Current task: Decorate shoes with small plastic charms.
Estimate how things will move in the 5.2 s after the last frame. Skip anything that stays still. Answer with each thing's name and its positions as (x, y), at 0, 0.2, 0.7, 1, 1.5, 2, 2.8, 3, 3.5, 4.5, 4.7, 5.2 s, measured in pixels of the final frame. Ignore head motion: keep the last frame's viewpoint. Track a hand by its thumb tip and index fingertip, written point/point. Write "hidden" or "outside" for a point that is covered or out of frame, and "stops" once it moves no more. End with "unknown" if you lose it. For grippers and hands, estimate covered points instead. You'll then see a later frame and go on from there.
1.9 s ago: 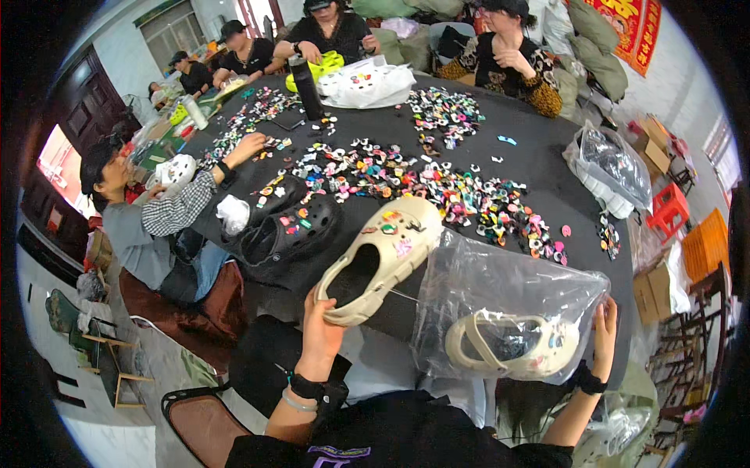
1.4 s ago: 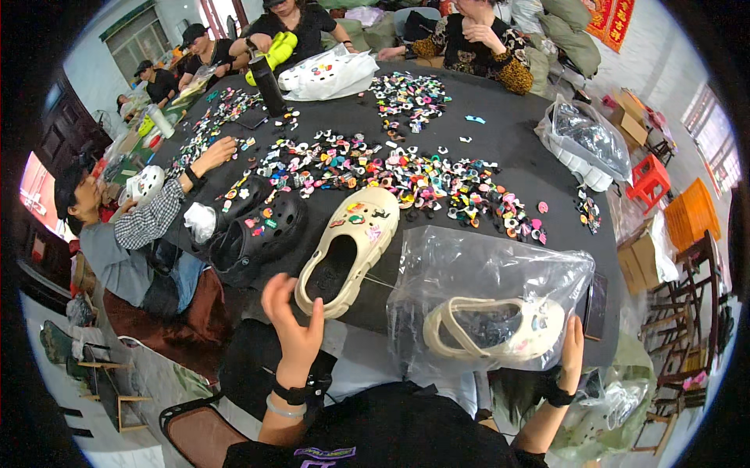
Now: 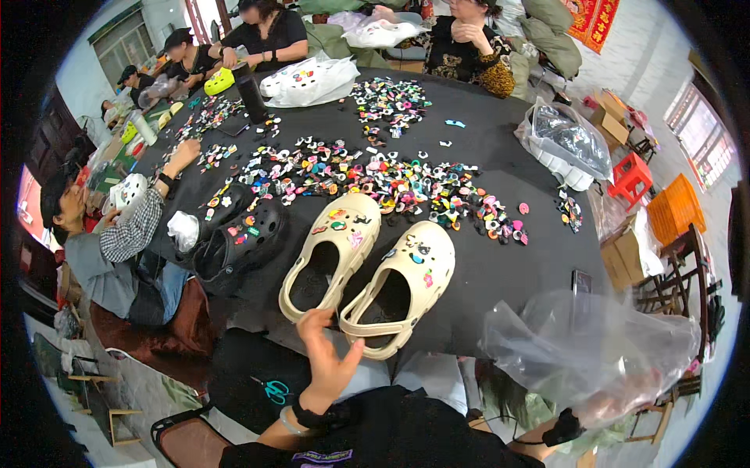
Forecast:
clear plastic bag: (594, 349) (570, 373) (501, 387) (461, 346) (405, 351) (363, 391) (286, 322) (328, 371) (335, 383) (336, 379) (334, 375) (322, 275)
left hand: (364, 340)/(334, 310) (397, 396)/(374, 340) (423, 441)/(442, 417) (407, 427)/(423, 412) (411, 435)/(427, 417) (380, 439)/(394, 418) (282, 401)/(299, 303) (303, 409)/(334, 332) (344, 400)/(346, 354) (345, 403)/(322, 341) (336, 395)/(330, 376) (319, 290)/(319, 280)
right hand: (625, 363)/(647, 367) (606, 347)/(631, 337) (562, 339)/(584, 302) (554, 320)/(570, 290) (473, 415)/(411, 357) (400, 424)/(380, 413) (326, 397)/(304, 390) (334, 411)/(317, 406) (354, 421)/(320, 403) (366, 371)/(357, 372) (362, 358)/(355, 357) (401, 350)/(397, 355)

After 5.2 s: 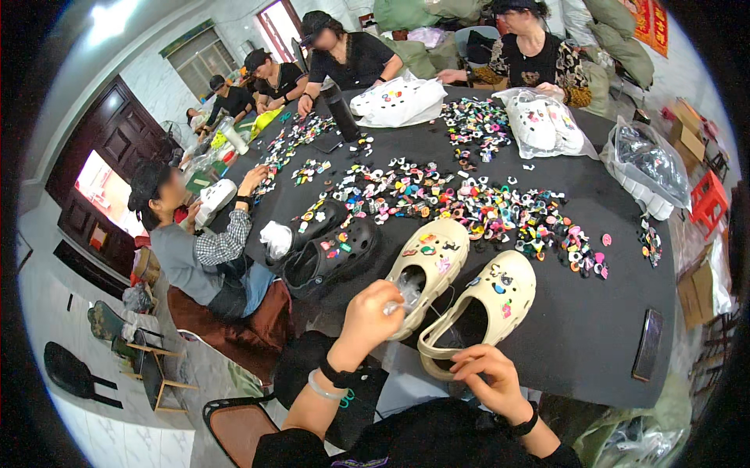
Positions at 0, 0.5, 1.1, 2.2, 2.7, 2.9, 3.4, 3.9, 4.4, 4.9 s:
teal-handled scissors: (348, 395) (348, 395) (348, 395) (348, 395) (348, 395) (348, 395) (339, 396) (342, 386) (331, 346) (368, 336)
left hand: (398, 309)/(399, 299) (418, 300)/(419, 281) outside (228, 348)/(278, 310) (237, 374)/(270, 337) (262, 358)/(277, 350) (348, 395)/(344, 398) (351, 387)/(347, 386) (348, 356)/(327, 336) (375, 348)/(363, 331)
right hand: (465, 374)/(460, 378) (470, 379)/(462, 381) (489, 374)/(482, 375) (504, 358)/(501, 361) (501, 347)/(500, 349) (508, 344)/(507, 347) (495, 350)/(491, 344) (444, 346)/(444, 326) (440, 342)/(440, 329) (438, 335)/(442, 323)

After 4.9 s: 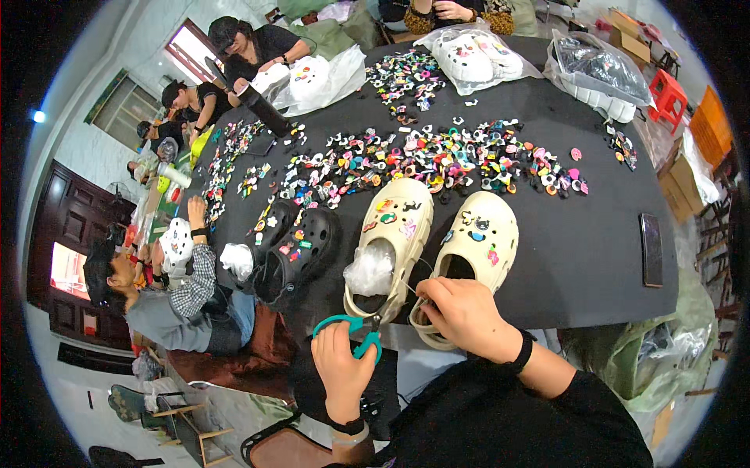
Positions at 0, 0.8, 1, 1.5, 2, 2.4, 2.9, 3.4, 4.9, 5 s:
teal-handled scissors: (355, 331) (369, 338) (351, 350) (351, 386) (366, 384) (364, 390) stops
thin beige string: (414, 285) (415, 304) (416, 298) (391, 285) (402, 272) (414, 257) (470, 305) (530, 357) hidden hidden
left hand: (370, 339)/(350, 326) (376, 351)/(364, 336) (355, 357)/(344, 347) (364, 394)/(361, 402) (370, 377)/(360, 387) (374, 390)/(359, 398) (373, 395)/(365, 399) (376, 397)/(366, 401) (322, 323)/(325, 321) (311, 320)/(309, 318)
right hand: (427, 306)/(427, 293) (435, 311)/(433, 305) (434, 302)/(436, 293) (407, 288)/(401, 283) (392, 298)/(388, 288) (424, 274)/(428, 261) (539, 331)/(586, 310) (537, 364)/(553, 327) (560, 417)/(564, 410) (561, 393)/(560, 388)

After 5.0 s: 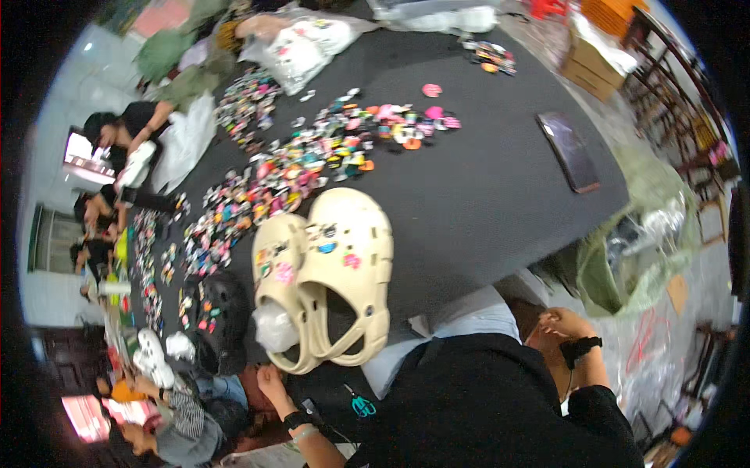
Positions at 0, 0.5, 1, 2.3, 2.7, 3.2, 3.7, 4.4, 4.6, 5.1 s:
beige clog with green and orange charms: (281, 290) (281, 290) (278, 279) (288, 253) stops
beige clog with pink flower charm: (346, 275) (346, 275) (335, 276) (282, 315) (304, 336) (307, 336) (304, 334) (308, 338) (309, 337) (308, 319)
blue cartoon character charm: (329, 232) (329, 232) (329, 232) (329, 232) (329, 232) (312, 339) hidden hidden hidden (400, 213)
left hand: (271, 366)/(269, 364) (292, 360)/(266, 344) (309, 307)/(290, 304) (257, 309)/(260, 312) (316, 360)/(317, 342) (321, 359)/(321, 350) (318, 357)/(317, 348) (319, 352)/(319, 343) (318, 342)/(315, 337) (310, 308)/(307, 318)
right hand: (543, 324)/(541, 318) (413, 266)/(394, 228) (360, 227)/(355, 190) (348, 354)/(334, 316) (338, 362)/(342, 329) (306, 356)/(319, 329) (302, 328)/(316, 324) (337, 292)/(340, 316) (355, 266)/(363, 280) (394, 225)/(389, 205)

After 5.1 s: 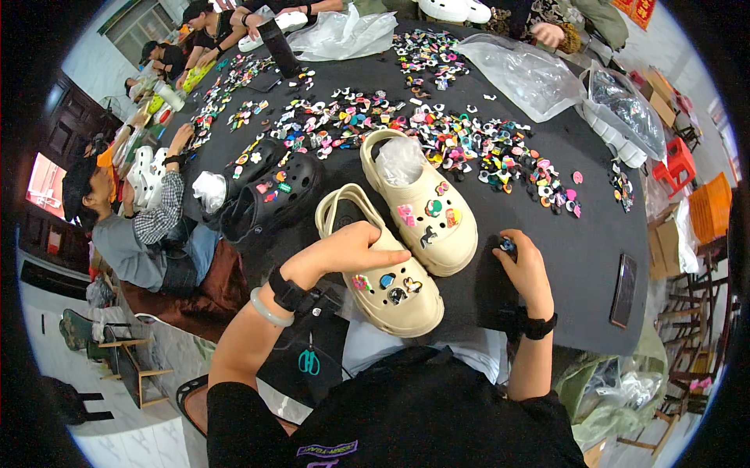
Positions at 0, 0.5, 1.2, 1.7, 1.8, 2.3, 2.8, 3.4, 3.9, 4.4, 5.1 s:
beige clog with pink flower charm: (380, 264) (379, 265) (370, 263) (373, 264) (373, 263) (369, 267) (379, 267) (379, 269) (375, 271) (372, 281) (372, 280)
round blue charm: (387, 281) (387, 281) (384, 285) (387, 282) (386, 280) hidden hidden hidden (515, 269) stops
black and cream charm: (412, 284) (412, 284) (412, 284) (412, 284) (412, 284) (412, 284) (412, 284) (412, 284) (412, 284) (406, 302) (408, 298)
left hand: (400, 259)/(377, 263) (408, 259)/(385, 260) (405, 250)/(380, 262) (408, 250)/(377, 265) (410, 249)/(375, 265) (404, 248)/(380, 265) (412, 254)/(386, 262) (381, 283)/(362, 279) (389, 283)/(396, 280) (391, 296)/(408, 286) (392, 289)/(406, 289)
right hand: (497, 251)/(505, 234) (458, 279)/(467, 268) (370, 296)/(398, 281) (374, 287)/(400, 282) (377, 283)/(399, 284) (385, 281)/(404, 289) (493, 251)/(491, 258) (503, 257)/(514, 257) (407, 309)/(428, 290) (399, 322)/(426, 299) (401, 307)/(415, 299)

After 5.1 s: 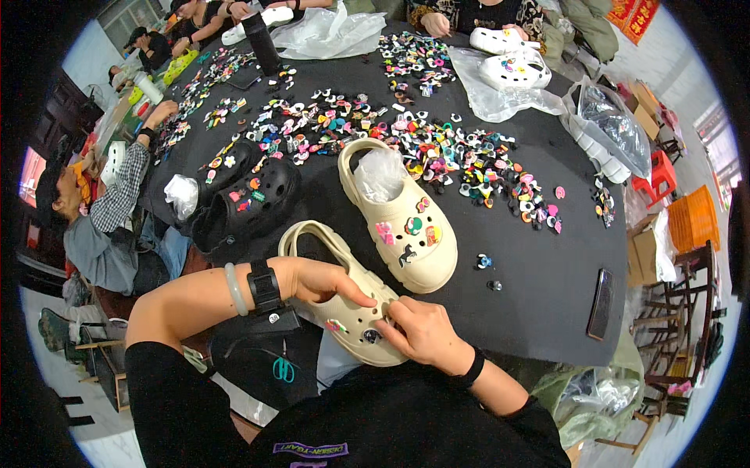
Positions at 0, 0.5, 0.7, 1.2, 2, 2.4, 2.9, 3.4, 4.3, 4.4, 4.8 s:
black and cream charm: (388, 321) (388, 296) (382, 296) (371, 325) (373, 305) (373, 295) (378, 295) (386, 318) (392, 319) (390, 317) (385, 316)
left hand: (370, 307)/(383, 304) (366, 315)/(380, 297) (359, 312)/(363, 299) (366, 326)/(374, 318) (366, 308)/(370, 301) (367, 302)/(369, 299) (371, 302)/(370, 299) (372, 307)/(379, 297) (372, 324)/(377, 300) stops
right hand: (379, 325)/(393, 317) (397, 299)/(391, 292) (380, 303)/(387, 285) (360, 331)/(376, 309) (380, 338)/(384, 307) (388, 338)/(392, 312) (390, 323)/(390, 294) (381, 321)/(382, 306) (375, 323)/(387, 315) (374, 322)/(384, 310) (376, 323)/(379, 302)

